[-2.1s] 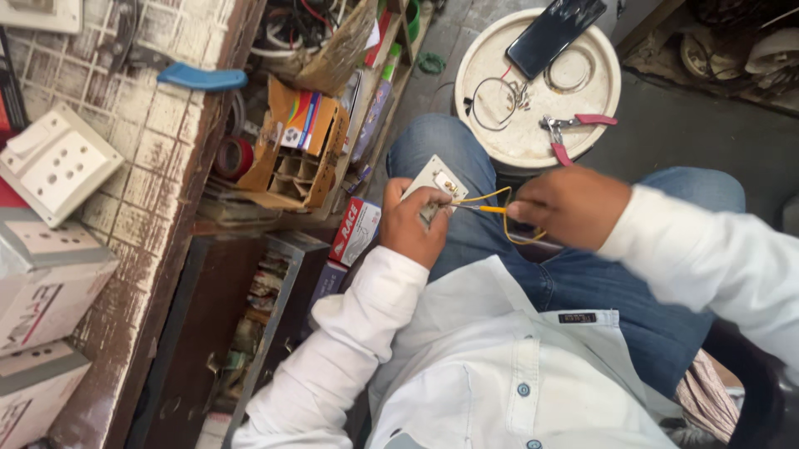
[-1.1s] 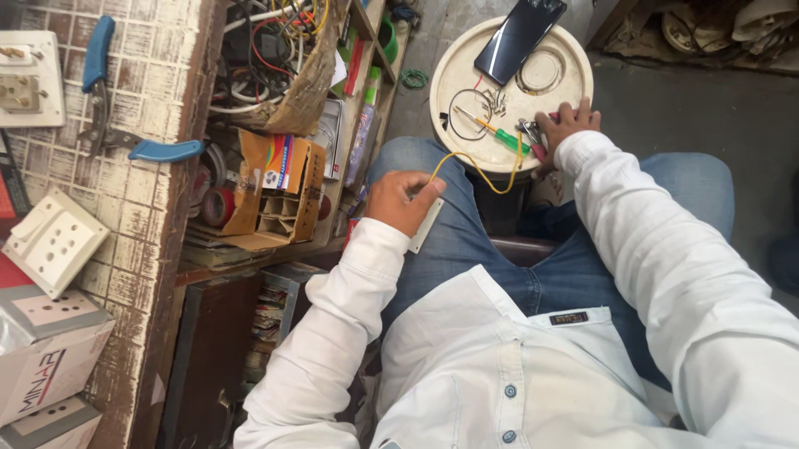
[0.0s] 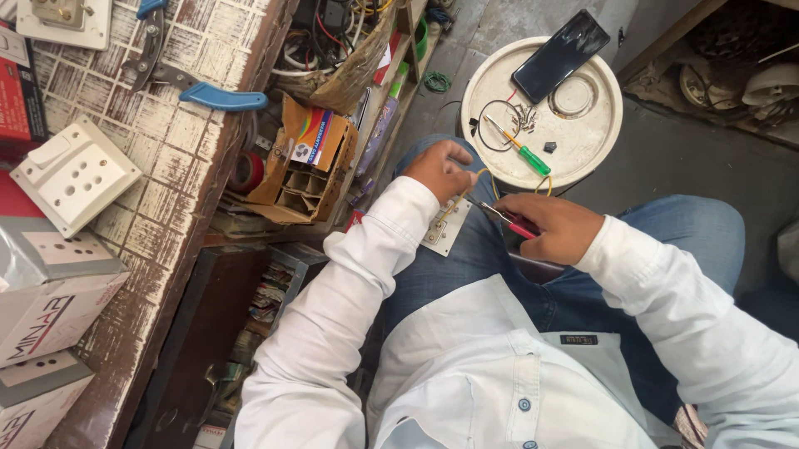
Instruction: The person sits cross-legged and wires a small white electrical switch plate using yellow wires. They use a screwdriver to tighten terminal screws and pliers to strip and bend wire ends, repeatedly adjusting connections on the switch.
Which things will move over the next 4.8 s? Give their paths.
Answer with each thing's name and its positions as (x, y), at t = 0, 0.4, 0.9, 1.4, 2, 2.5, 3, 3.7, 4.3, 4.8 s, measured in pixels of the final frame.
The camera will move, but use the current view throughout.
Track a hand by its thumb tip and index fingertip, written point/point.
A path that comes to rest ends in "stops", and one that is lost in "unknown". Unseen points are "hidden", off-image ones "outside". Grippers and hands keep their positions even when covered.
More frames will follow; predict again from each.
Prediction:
long yellow wire: (512, 187) (509, 179) (504, 179) (511, 314) (510, 283) (460, 315) (507, 293) (586, 243) (666, 193) (614, 219)
red-handled wire stripper pliers: (507, 218) (496, 213) (529, 208) (572, 233) (536, 228) (541, 166) (572, 156) stops
left hand: (473, 178)/(465, 161) (471, 174)/(469, 155) (464, 166)/(486, 150) (514, 207)/(516, 191) (526, 230)/(482, 224) (444, 232)/(440, 249) (494, 275)/(504, 261) (550, 225)/(550, 202) (491, 232)/(493, 210) (451, 238)/(447, 236)
right hand: (523, 253)/(495, 210) (512, 241)/(486, 206) (543, 245)/(509, 198) (562, 252)/(557, 182) (532, 248)/(529, 198) (531, 196)/(546, 145) (532, 192)/(522, 191) (539, 219)/(559, 216) (512, 232)/(530, 226) (483, 248)/(490, 240)

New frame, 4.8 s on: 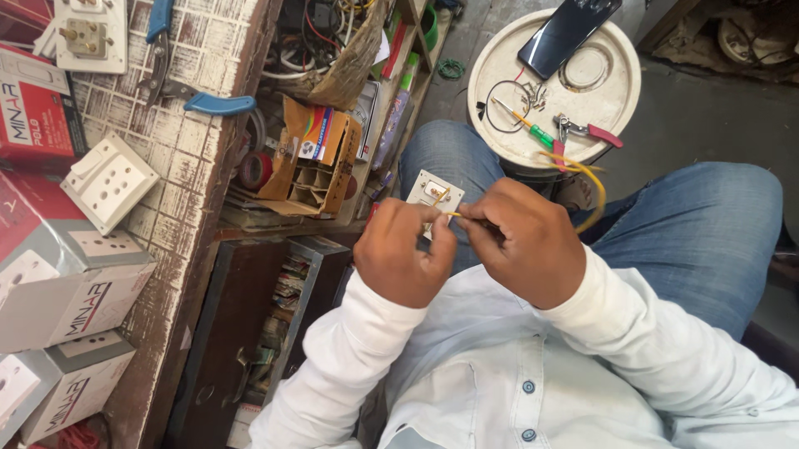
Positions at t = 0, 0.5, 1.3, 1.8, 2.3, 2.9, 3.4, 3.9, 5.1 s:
small white switch plate: (433, 202) (432, 210) (441, 208) (437, 210) (438, 214) (437, 218) (436, 217) (437, 218) (428, 170)
long yellow wire: (595, 190) (510, 189) (515, 187) (510, 186) (508, 186) (507, 184) (507, 185) (507, 186) (506, 175)
green and yellow screwdriver: (527, 126) (527, 126) (527, 126) (527, 126) (527, 126) (527, 126) (527, 126) (527, 126) (560, 89)
left hand: (438, 222)/(433, 219) (429, 241)/(425, 219) (433, 242)/(432, 224) (431, 238)/(431, 227) (436, 246)/(425, 228) (436, 255)/(426, 234) (431, 248)/(433, 240) (426, 244)/(431, 236) (445, 204)/(438, 182)
right hand: (469, 229)/(474, 220) (452, 233)/(458, 231) (452, 236)/(461, 233) (451, 238)/(458, 233) (451, 242)/(455, 237) (452, 247)/(451, 241) (450, 247)/(453, 242) (451, 247)/(453, 241) (541, 119)/(557, 113)

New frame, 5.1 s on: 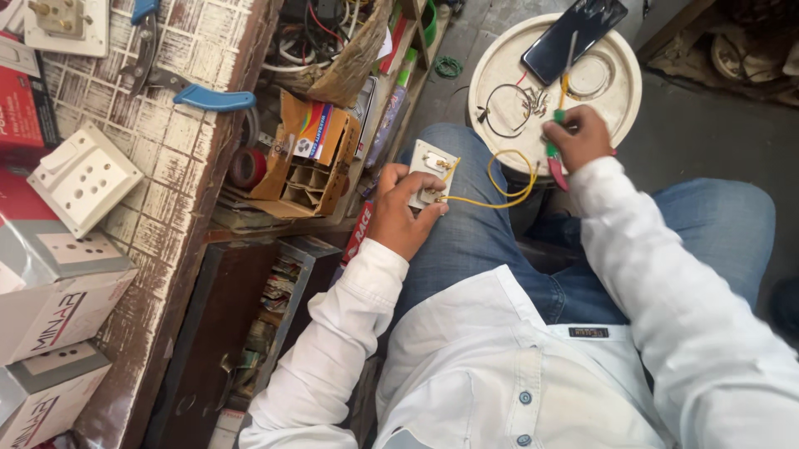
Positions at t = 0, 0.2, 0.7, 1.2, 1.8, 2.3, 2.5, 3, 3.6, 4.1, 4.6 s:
small white switch plate: (429, 176) (430, 173) (432, 175) (430, 176) (431, 177) (432, 177) (434, 177) (452, 218) (447, 221) (441, 207) (444, 198)
long yellow wire: (509, 185) (508, 183) (507, 183) (508, 182) (508, 182) (508, 179) (510, 179) (473, 142) (442, 162) (456, 134) (470, 141)
green and yellow screwdriver: (563, 97) (556, 164) (491, 211) (494, 214) (497, 216) (496, 217) (495, 219) (502, 156) (555, 152) (525, 143) (525, 143)
red-handled wire stripper pliers: (558, 170) (558, 170) (558, 170) (558, 170) (558, 170) (558, 170) (558, 170) (558, 170) (558, 170) (560, 152) (540, 208)
left hand: (445, 211)/(438, 188) (444, 208)/(438, 187) (444, 210)/(442, 196) (445, 210)/(443, 198) (443, 210)/(442, 199) (444, 211)/(447, 198) (443, 212)/(446, 197) (464, 254)/(457, 214) (441, 219)/(424, 213) (452, 198)/(438, 177) (453, 193)/(449, 184)
right hand: (541, 127)/(557, 121) (565, 183)/(567, 159) (526, 227)/(516, 208) (520, 228)/(524, 207) (526, 228)/(532, 211) (514, 229)/(528, 209) (514, 232)/(523, 223) (493, 183)/(496, 176) (555, 162)/(550, 156) (545, 186)/(568, 134) (537, 216)/(524, 170)

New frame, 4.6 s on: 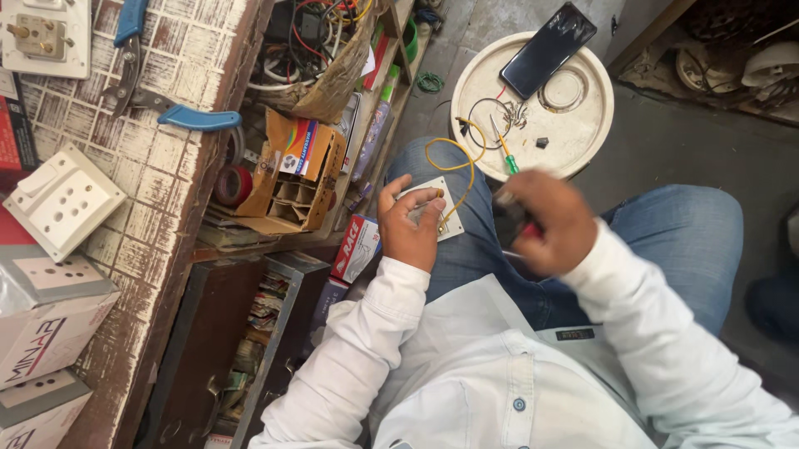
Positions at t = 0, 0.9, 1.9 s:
small white switch plate: (431, 211) (432, 214) (434, 226)
long yellow wire: (454, 156) (446, 155) (439, 161)
red-handled wire stripper pliers: (518, 221) (472, 209) (584, 157)
left hand: (439, 206)/(435, 197) (439, 208)/(435, 202) (424, 222)/(427, 207)
right hand: (521, 227)/(507, 183) (487, 222)/(474, 194) (516, 158)/(522, 147)

